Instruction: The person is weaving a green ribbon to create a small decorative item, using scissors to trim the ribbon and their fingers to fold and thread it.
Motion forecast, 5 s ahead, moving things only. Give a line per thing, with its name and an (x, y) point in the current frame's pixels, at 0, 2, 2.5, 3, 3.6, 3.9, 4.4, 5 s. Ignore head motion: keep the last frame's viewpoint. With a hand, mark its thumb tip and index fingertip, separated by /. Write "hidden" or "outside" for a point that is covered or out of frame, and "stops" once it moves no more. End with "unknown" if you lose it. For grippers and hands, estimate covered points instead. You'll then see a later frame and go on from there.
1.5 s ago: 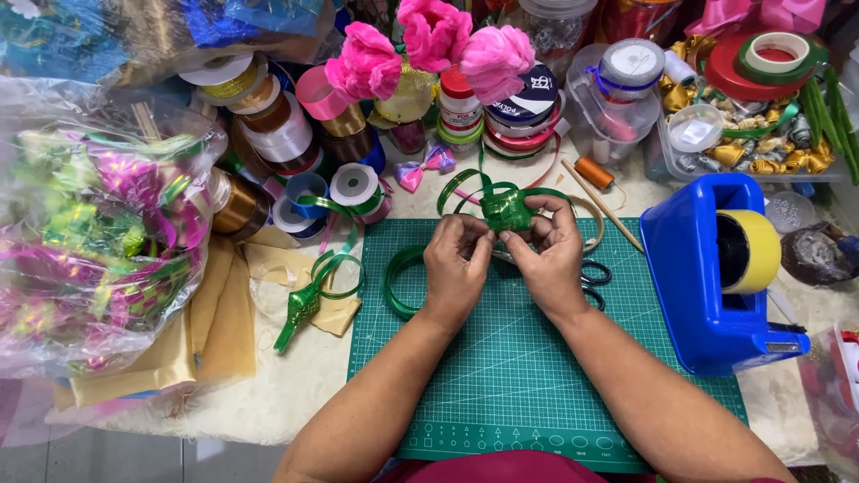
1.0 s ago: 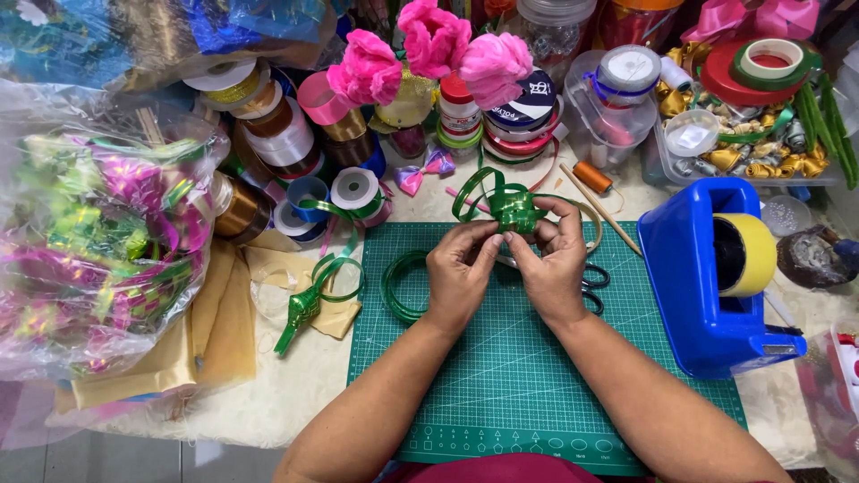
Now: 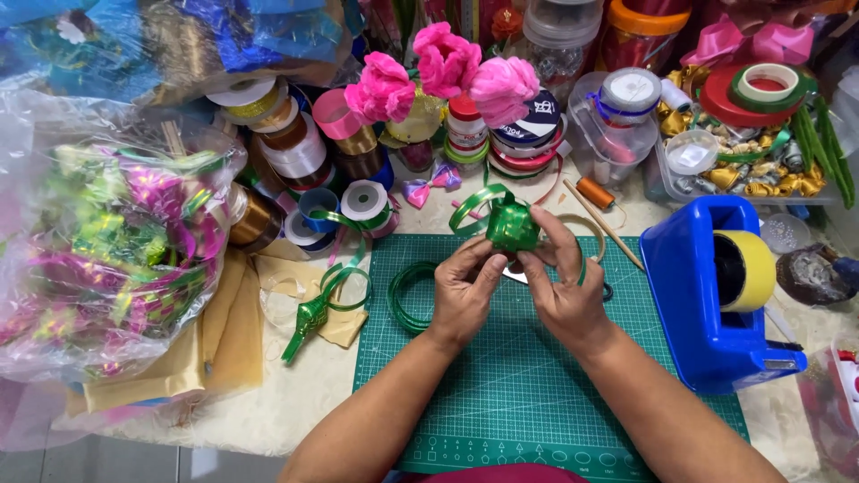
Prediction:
green woven ribbon ornament: (511, 225) (486, 182) (499, 122) (544, 115) (562, 146) (567, 138) (553, 134) (533, 108)
left hand: (502, 256)/(508, 236) (507, 210)/(511, 199) (519, 155)/(523, 143) (558, 154)/(565, 137) (562, 189)/(564, 160) (558, 178)/(568, 160) (552, 177)/(559, 160) (546, 150)/(551, 127)

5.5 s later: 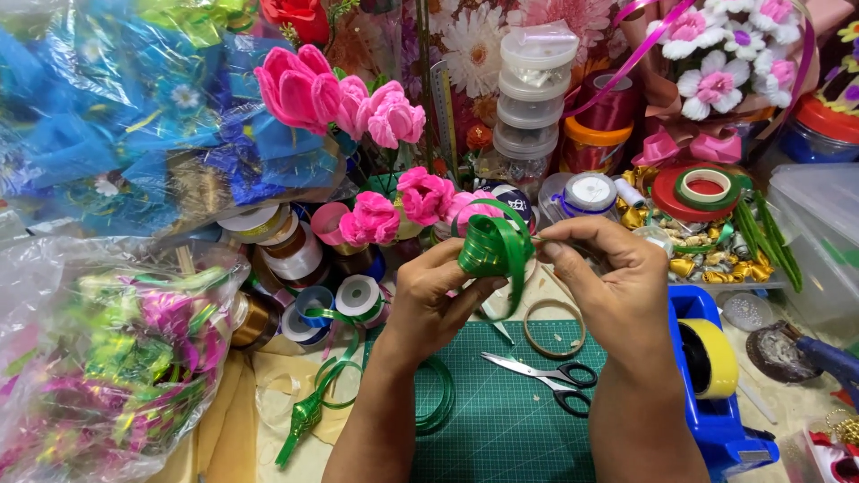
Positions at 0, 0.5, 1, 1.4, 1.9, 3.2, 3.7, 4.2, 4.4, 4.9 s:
green woven ribbon ornament: (489, 248) (491, 251) (493, 253) (494, 264) (498, 260) (468, 228) (473, 231) (456, 223) stops
left hand: (502, 281)/(503, 264) (505, 281)/(511, 273) (510, 279)/(516, 269) (502, 291)/(510, 282) (504, 287)/(510, 278) (476, 255)/(480, 236) (481, 260)/(487, 241) (461, 252)/(468, 244) (457, 251)/(464, 237) (459, 252)/(464, 238)
right hand: (545, 245)/(544, 234) (547, 240)/(552, 231) (535, 259)/(542, 248) (544, 281)/(550, 281) (535, 288)/(547, 280) (518, 265)/(521, 252) (505, 259)/(510, 249) (537, 259)/(544, 260) (554, 258)/(560, 259) (558, 271)/(566, 271)

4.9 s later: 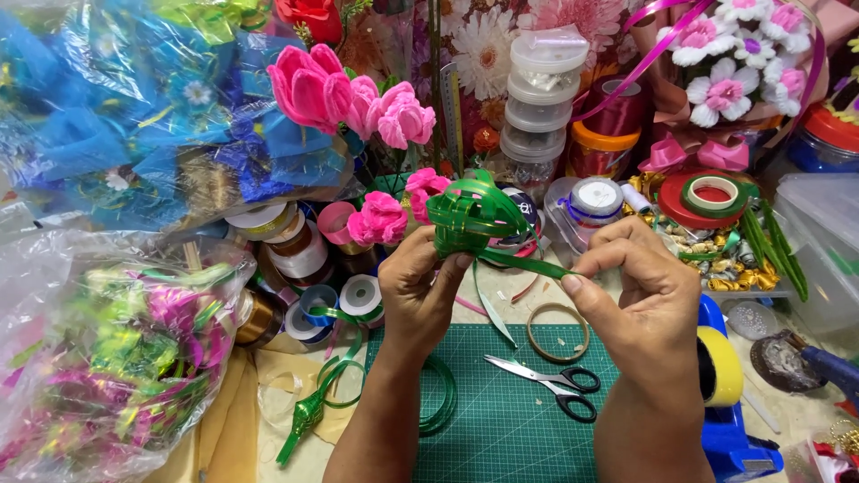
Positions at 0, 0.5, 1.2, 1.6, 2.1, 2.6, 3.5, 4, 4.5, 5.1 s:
green woven ribbon ornament: (466, 220) (480, 227) (468, 221) (474, 224) (521, 258) (539, 266) (495, 240) (464, 232) (459, 232) (491, 270)
left hand: (470, 252)/(474, 239) (481, 259)/(485, 247) (469, 256)/(476, 243) (474, 256)/(478, 243) (516, 286)/(517, 281) (527, 295)/(528, 289) (494, 275)/(492, 253) (469, 265)/(469, 244) (468, 265)/(467, 248) (483, 300)/(498, 296)
right hand: (568, 274)/(576, 274) (551, 270)/(561, 250) (552, 270)/(559, 267) (568, 273)/(574, 252) (584, 239)/(563, 239) (587, 236)/(578, 245) (582, 254)/(594, 244) (625, 234)/(642, 224) (628, 235)/(644, 223) (587, 254)/(564, 252)

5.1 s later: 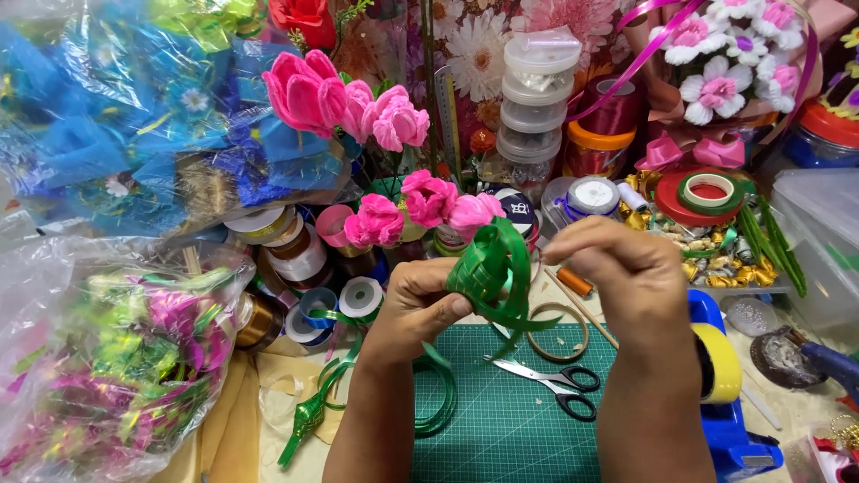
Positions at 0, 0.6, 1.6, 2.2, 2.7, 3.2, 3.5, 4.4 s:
green woven ribbon ornament: (485, 270) (501, 261) (509, 305) (495, 259) (475, 239) (477, 247) (481, 249) (469, 249)
left hand: (476, 299)/(491, 295) (497, 290)/(505, 283) (508, 340)/(510, 338) (493, 284)/(501, 276) (480, 263)/(483, 254) (481, 276)/(483, 268) (484, 279)/(489, 273) (471, 284)/(477, 274)
right hand: (579, 252)/(557, 250) (582, 252)/(551, 239) (558, 260)/(555, 246) (584, 286)/(562, 271) (583, 255)/(577, 227) (525, 300)/(539, 259) (537, 267)/(539, 271) (538, 281)/(530, 272)

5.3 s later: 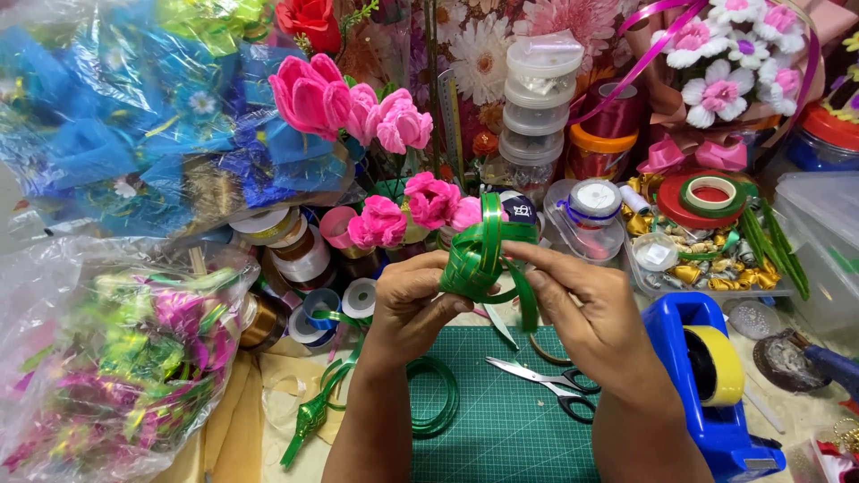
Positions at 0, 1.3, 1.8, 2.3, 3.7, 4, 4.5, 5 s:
green woven ribbon ornament: (472, 262) (466, 259) (463, 240) (481, 235) (501, 243) (506, 248) (499, 251) (481, 237)
left hand: (470, 304)/(487, 294) (464, 290)/(475, 283) (471, 265)/(482, 258) (483, 260)/(493, 260) (507, 273)/(513, 267) (505, 279)/(512, 278) (505, 279)/(514, 279) (483, 263)/(492, 262)
right hand: (529, 276)/(508, 244) (521, 260)/(521, 259) (510, 263)/(505, 263) (536, 258)/(511, 236) (540, 245)/(550, 226) (548, 244)/(565, 224) (535, 253)/(557, 241) (531, 257)/(497, 258)

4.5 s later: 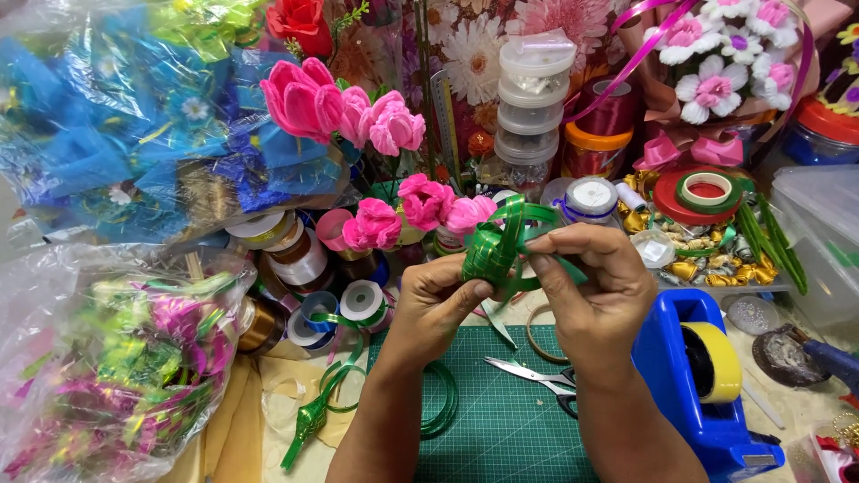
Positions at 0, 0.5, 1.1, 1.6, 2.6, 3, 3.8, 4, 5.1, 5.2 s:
green woven ribbon ornament: (493, 251) (475, 238) (499, 241) (499, 240) (501, 240) (504, 240) (494, 261) (497, 262) (504, 258) (502, 256)
left hand: (499, 279)/(509, 279) (478, 263)/(487, 262) (496, 270)/(503, 264) (499, 269)/(506, 261) (496, 274)/(503, 267) (500, 275)/(505, 270) (489, 285)/(497, 296) (487, 286)/(493, 298) (491, 286)/(500, 279) (492, 284)/(501, 276)
right hand: (528, 253)/(550, 240) (524, 257)/(491, 259) (539, 238)/(552, 189) (533, 234)/(553, 191) (529, 236)/(542, 191) (528, 233)/(538, 189) (516, 275)/(528, 214) (526, 274)/(530, 216) (519, 280)/(536, 226) (517, 279)/(544, 220)

